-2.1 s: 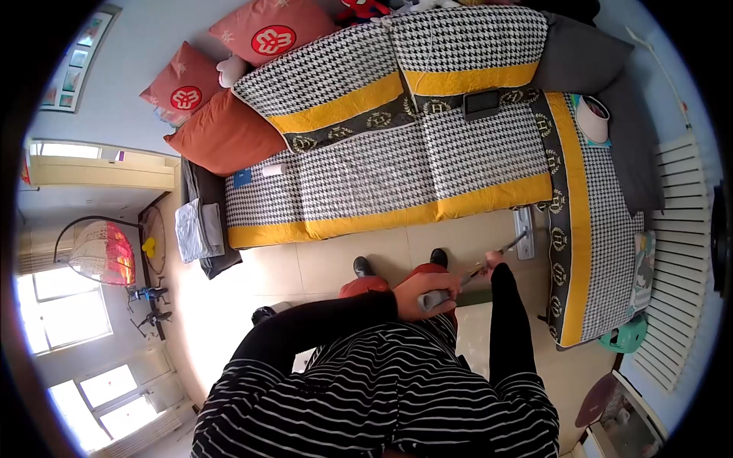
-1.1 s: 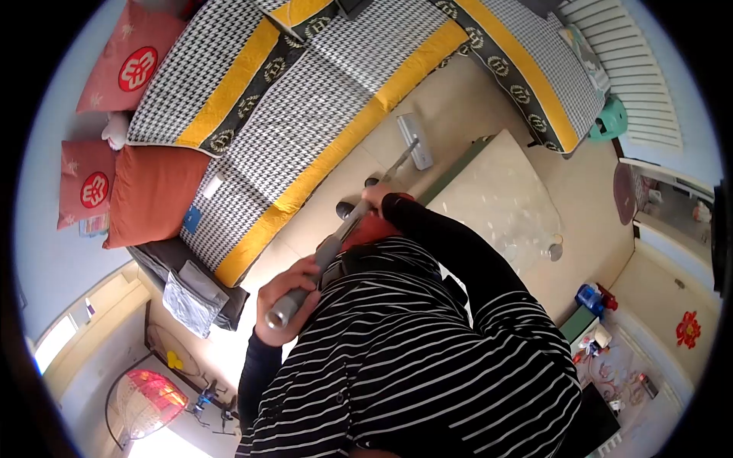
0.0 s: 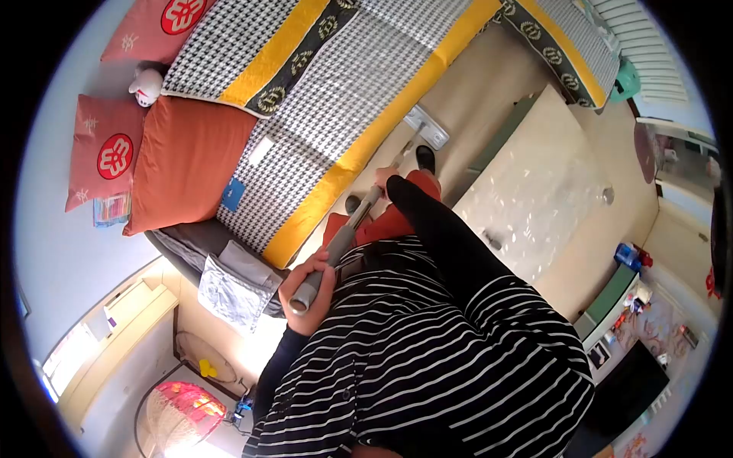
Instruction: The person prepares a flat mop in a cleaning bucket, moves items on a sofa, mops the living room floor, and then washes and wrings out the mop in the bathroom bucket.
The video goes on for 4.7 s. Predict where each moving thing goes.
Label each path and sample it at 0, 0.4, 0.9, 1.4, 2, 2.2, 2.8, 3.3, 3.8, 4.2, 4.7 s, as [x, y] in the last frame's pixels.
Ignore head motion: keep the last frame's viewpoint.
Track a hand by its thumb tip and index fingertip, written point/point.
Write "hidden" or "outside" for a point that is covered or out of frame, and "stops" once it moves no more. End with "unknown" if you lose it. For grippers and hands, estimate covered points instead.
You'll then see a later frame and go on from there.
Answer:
flat mop with grey handle: [370, 199] [327, 257] [419, 226] [326, 263] [268, 324] [292, 310] [349, 293] [304, 332] [265, 369] [269, 377] [289, 347]
left hand: [329, 271]/[323, 267] [280, 344]/[274, 340] [397, 300]/[396, 292] [279, 336]/[275, 331] [231, 386]/[227, 384] [248, 383]/[244, 380] [306, 365]/[305, 362] [268, 392]/[265, 390] [241, 421]/[239, 420] [248, 428]/[245, 427] [267, 405]/[265, 403]
right hand: [379, 186]/[380, 187] [324, 235]/[324, 239] [412, 205]/[415, 202] [343, 244]/[342, 237] [283, 294]/[287, 292] [309, 273]/[311, 271] [367, 253]/[369, 259] [322, 296]/[321, 303] [282, 340]/[285, 340] [279, 345]/[282, 347] [303, 307]/[305, 310]

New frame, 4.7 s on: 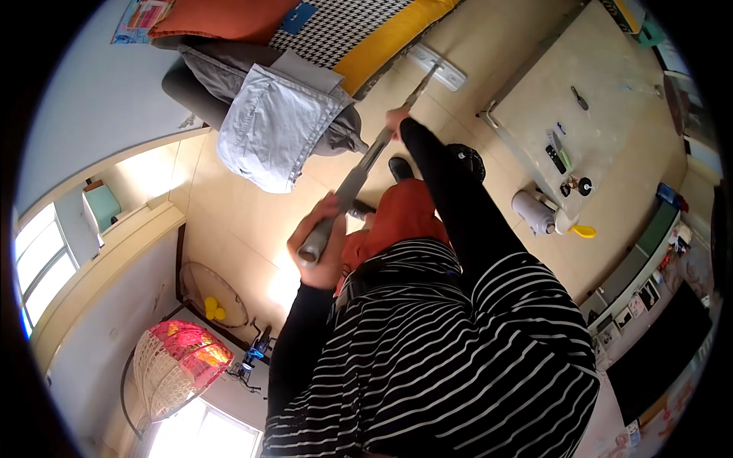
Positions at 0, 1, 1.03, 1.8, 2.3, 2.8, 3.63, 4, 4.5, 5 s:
flat mop with grey handle: [381, 142] [327, 291] [333, 284] [397, 234] [353, 321] [357, 350] [388, 297] [393, 334] [417, 360] [452, 362]
left hand: [341, 223]/[337, 213] [300, 375]/[294, 372] [303, 371]/[297, 369] [379, 333]/[376, 330] [344, 395]/[340, 393] [355, 419]/[350, 420] [395, 380]/[390, 380] [414, 401]/[410, 400] [450, 411]/[447, 412] [480, 411]/[479, 413]
right hand: [387, 126]/[389, 130] [339, 254]/[345, 257] [342, 246]/[348, 250] [401, 206]/[401, 200] [360, 289]/[363, 288] [357, 316]/[362, 323] [380, 252]/[381, 248] [384, 300]/[387, 301] [402, 323]/[401, 315] [431, 327]/[432, 319]

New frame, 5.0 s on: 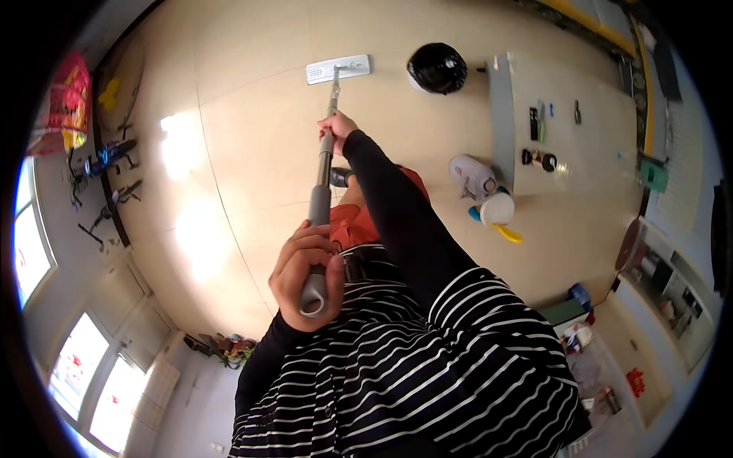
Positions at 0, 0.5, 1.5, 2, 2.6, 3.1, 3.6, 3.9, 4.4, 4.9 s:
flat mop with grey handle: [326, 147] [417, 218] [459, 307] [471, 342] [494, 383] [491, 377] [468, 344] [481, 349] [537, 344] [565, 348]
left hand: [337, 254]/[332, 259] [468, 334]/[452, 336] [484, 392]/[485, 394] [493, 409]/[490, 410] [511, 422]/[509, 423] [511, 418]/[509, 420] [495, 390]/[492, 391] [505, 391]/[503, 393] [570, 376]/[569, 379] [595, 374]/[593, 376]
right hand: [318, 123]/[327, 117] [381, 177]/[384, 170] [435, 263]/[433, 258] [457, 300]/[457, 298] [483, 355]/[485, 354] [473, 344]/[474, 340] [444, 303]/[444, 300] [463, 313]/[464, 311] [517, 322]/[528, 315] [549, 332]/[556, 323]

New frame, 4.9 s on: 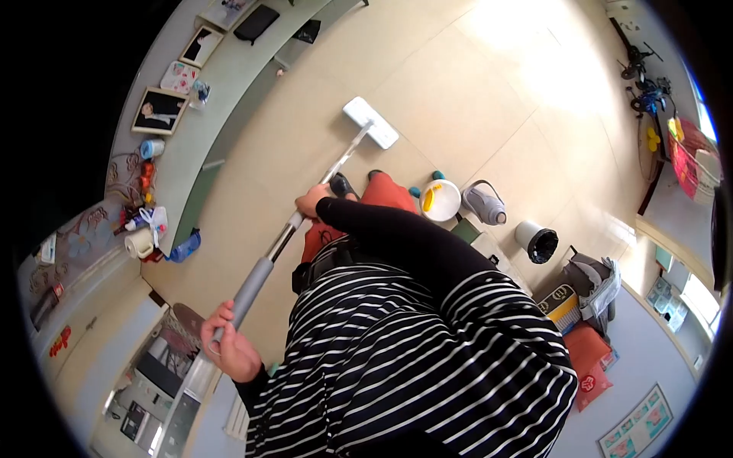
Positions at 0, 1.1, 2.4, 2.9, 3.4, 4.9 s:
flat mop with grey handle: [294, 222] [306, 261] [303, 174] [247, 197] [200, 299] [269, 321]
left hand: [231, 327]/[224, 319] [257, 333]/[254, 333] [247, 235]/[243, 220] [191, 257]/[187, 253] [187, 359]/[185, 356] [263, 396]/[260, 396]
right hand: [297, 190]/[305, 212] [333, 229]/[333, 229] [340, 144]/[344, 145] [286, 167]/[290, 167] [217, 274]/[221, 273] [276, 274]/[281, 275]

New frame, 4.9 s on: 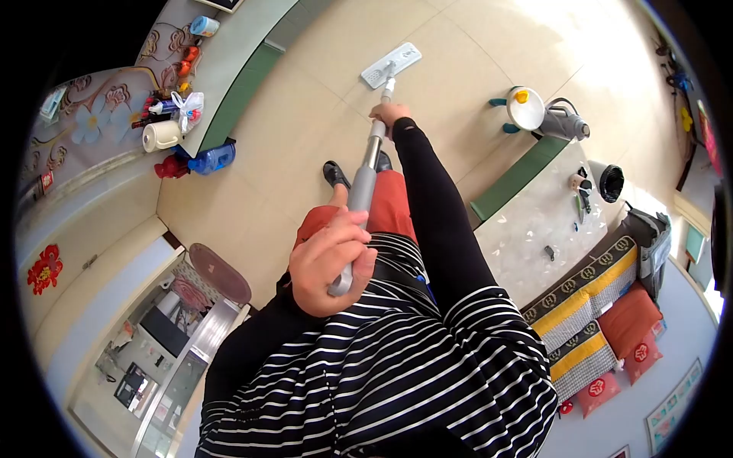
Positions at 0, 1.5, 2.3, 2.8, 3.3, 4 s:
flat mop with grey handle: [377, 134] [221, 276] [328, 316] [306, 322] [253, 317] [188, 286]
left hand: [369, 251]/[363, 249] [200, 358]/[194, 352] [277, 388]/[278, 385] [257, 380]/[259, 379] [205, 364]/[209, 363] [146, 320]/[148, 321]
right hand: [371, 113]/[376, 116] [232, 245]/[233, 244] [342, 265]/[344, 266] [335, 277]/[335, 278] [288, 275]/[290, 278] [224, 256]/[227, 259]

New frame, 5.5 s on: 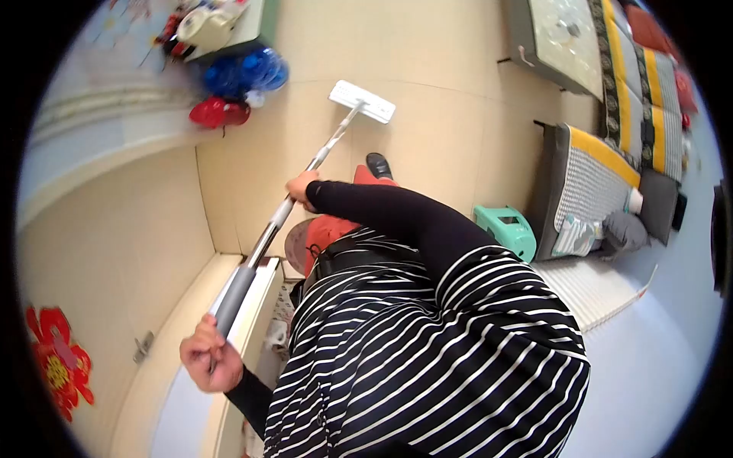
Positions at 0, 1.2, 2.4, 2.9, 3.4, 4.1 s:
flat mop with grey handle: [282, 214] [315, 229] [428, 284] [404, 295] [259, 324] [253, 363]
left hand: [207, 353]/[209, 348] [245, 326]/[252, 321] [386, 366]/[397, 359] [368, 371]/[377, 371] [241, 408]/[241, 405] [259, 434]/[256, 432]
right hand: [292, 191]/[298, 199] [319, 200]/[321, 206] [423, 240]/[422, 246] [406, 252]/[409, 256] [276, 284]/[279, 284] [268, 336]/[273, 334]

